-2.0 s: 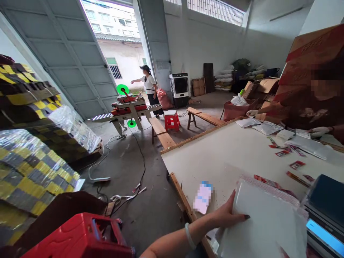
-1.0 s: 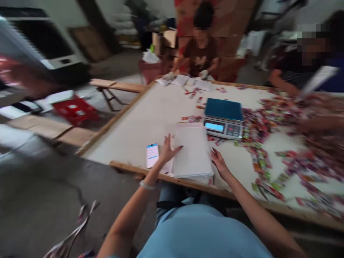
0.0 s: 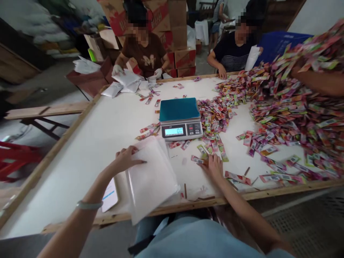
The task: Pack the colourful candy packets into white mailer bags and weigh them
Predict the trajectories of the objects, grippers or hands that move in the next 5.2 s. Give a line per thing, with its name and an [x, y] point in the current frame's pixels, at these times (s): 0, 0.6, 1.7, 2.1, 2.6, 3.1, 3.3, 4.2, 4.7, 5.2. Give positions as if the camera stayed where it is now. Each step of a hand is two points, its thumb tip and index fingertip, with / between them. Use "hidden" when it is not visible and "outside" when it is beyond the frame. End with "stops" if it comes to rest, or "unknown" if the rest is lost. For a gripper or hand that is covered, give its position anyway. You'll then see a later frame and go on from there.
white mailer bag: [150, 174] [171, 170] [205, 173] [204, 182] [200, 167] [199, 175] [200, 173] [205, 179] [206, 183] [205, 184]
handful of colourful candy packets: [209, 158] hidden [223, 136] [212, 157] [213, 168] hidden hidden hidden hidden hidden
left hand: [145, 160]/[138, 151] [180, 145]/[176, 146] [209, 167]/[207, 165] [203, 172]/[203, 172] [208, 188]/[200, 182] [198, 190]/[189, 181] [198, 187]/[190, 181] [187, 173]/[189, 175] [184, 179]/[199, 170] [184, 181]/[199, 170]
right hand: [199, 162]/[208, 154] [203, 163]/[203, 162] [211, 141]/[214, 139] [206, 161]/[205, 146] [208, 164]/[207, 167] [250, 124]/[258, 125] [226, 135]/[228, 131] [220, 152]/[228, 139] [226, 151]/[223, 149] [228, 157]/[229, 153]

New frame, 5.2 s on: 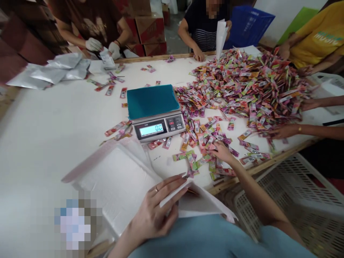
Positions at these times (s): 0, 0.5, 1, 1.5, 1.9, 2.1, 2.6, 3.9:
white mailer bag: [198, 202] [194, 209] [196, 212] [195, 212] [193, 210] [193, 210] [195, 212] [193, 213]
handful of colourful candy packets: hidden hidden hidden hidden hidden hidden [196, 161] [183, 144]
left hand: [172, 202]/[189, 187] [170, 210]/[186, 195] [172, 211]/[189, 197] [172, 210]/[190, 194] [167, 212]/[185, 198] [168, 212]/[185, 195] [171, 217]/[187, 194] [168, 220]/[187, 199]
right hand: [212, 148]/[212, 144] [200, 139]/[203, 140] [210, 134]/[208, 128] [203, 172]/[201, 174] [197, 165]/[192, 164] [196, 163]/[191, 154] [196, 164]/[197, 156] [182, 152]/[183, 145]

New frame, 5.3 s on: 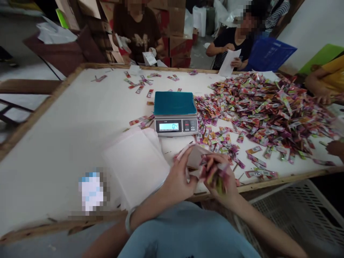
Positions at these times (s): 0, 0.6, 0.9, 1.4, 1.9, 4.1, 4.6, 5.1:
white mailer bag: [195, 163] [190, 164] [191, 176] [188, 198] [188, 196] [194, 168] [193, 173] [199, 166]
handful of colourful candy packets: [214, 172] [191, 161] hidden hidden hidden hidden hidden hidden
handful of colourful candy packets: hidden hidden hidden [194, 155] [222, 147] [198, 181] [195, 174] hidden
left hand: [194, 177]/[198, 148] [187, 170]/[188, 142] [177, 184]/[189, 155] [168, 197]/[191, 168] [167, 194]/[189, 165] [190, 183]/[198, 153] [198, 194]/[197, 152] [187, 162]/[194, 153]
right hand: [198, 173]/[200, 156] [221, 141]/[224, 129] [206, 140]/[215, 135] [186, 157]/[195, 154] [214, 149]/[214, 142] [203, 177]/[196, 180] [195, 177]/[196, 180] [218, 164]/[212, 147]

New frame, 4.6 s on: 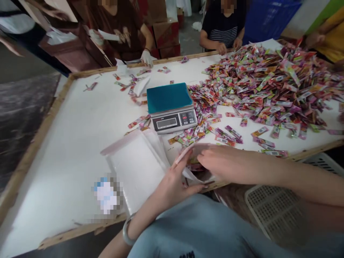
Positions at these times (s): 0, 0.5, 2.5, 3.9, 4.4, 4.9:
white mailer bag: [198, 165] [203, 157] [158, 97] [156, 85] [176, 133] [187, 161]
small bunch of candy packets: hidden hidden hidden [197, 151] [217, 158] [216, 135]
left hand: [202, 188]/[195, 147] [186, 157]/[193, 147] [119, 165]/[115, 159] [147, 76]/[143, 79] [171, 138]/[174, 142] [179, 166]/[181, 166]
right hand: [198, 170]/[200, 173] [217, 156]/[208, 139] [162, 155]/[162, 150] [197, 155]/[198, 146] [220, 161]/[218, 155] [214, 138]/[213, 133]

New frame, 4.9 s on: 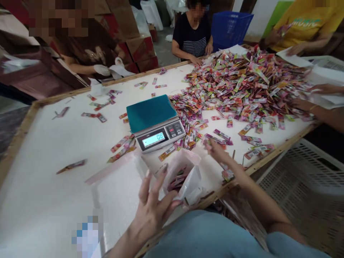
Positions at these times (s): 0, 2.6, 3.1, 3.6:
white mailer bag: [183, 181] [188, 188] [170, 137] [149, 113]
small bunch of candy packets: [207, 144] [186, 188] hidden hidden
left hand: [174, 193]/[176, 193] [194, 222]/[171, 174] [138, 125]/[136, 129] [126, 119]/[115, 119]
right hand: [206, 147]/[205, 142] [188, 193]/[188, 190] unknown

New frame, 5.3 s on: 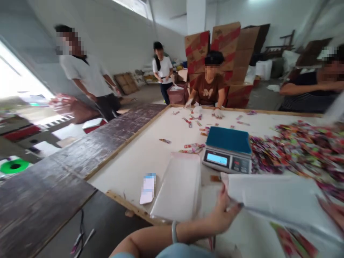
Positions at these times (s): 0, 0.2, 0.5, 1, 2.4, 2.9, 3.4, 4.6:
stack of white mailer bags: [178, 188] [178, 188] [178, 188] [178, 188] [178, 188] [184, 184] [177, 157] [177, 156]
white mailer bag: [274, 199] [292, 189] [336, 185] [332, 197] [231, 197] stops

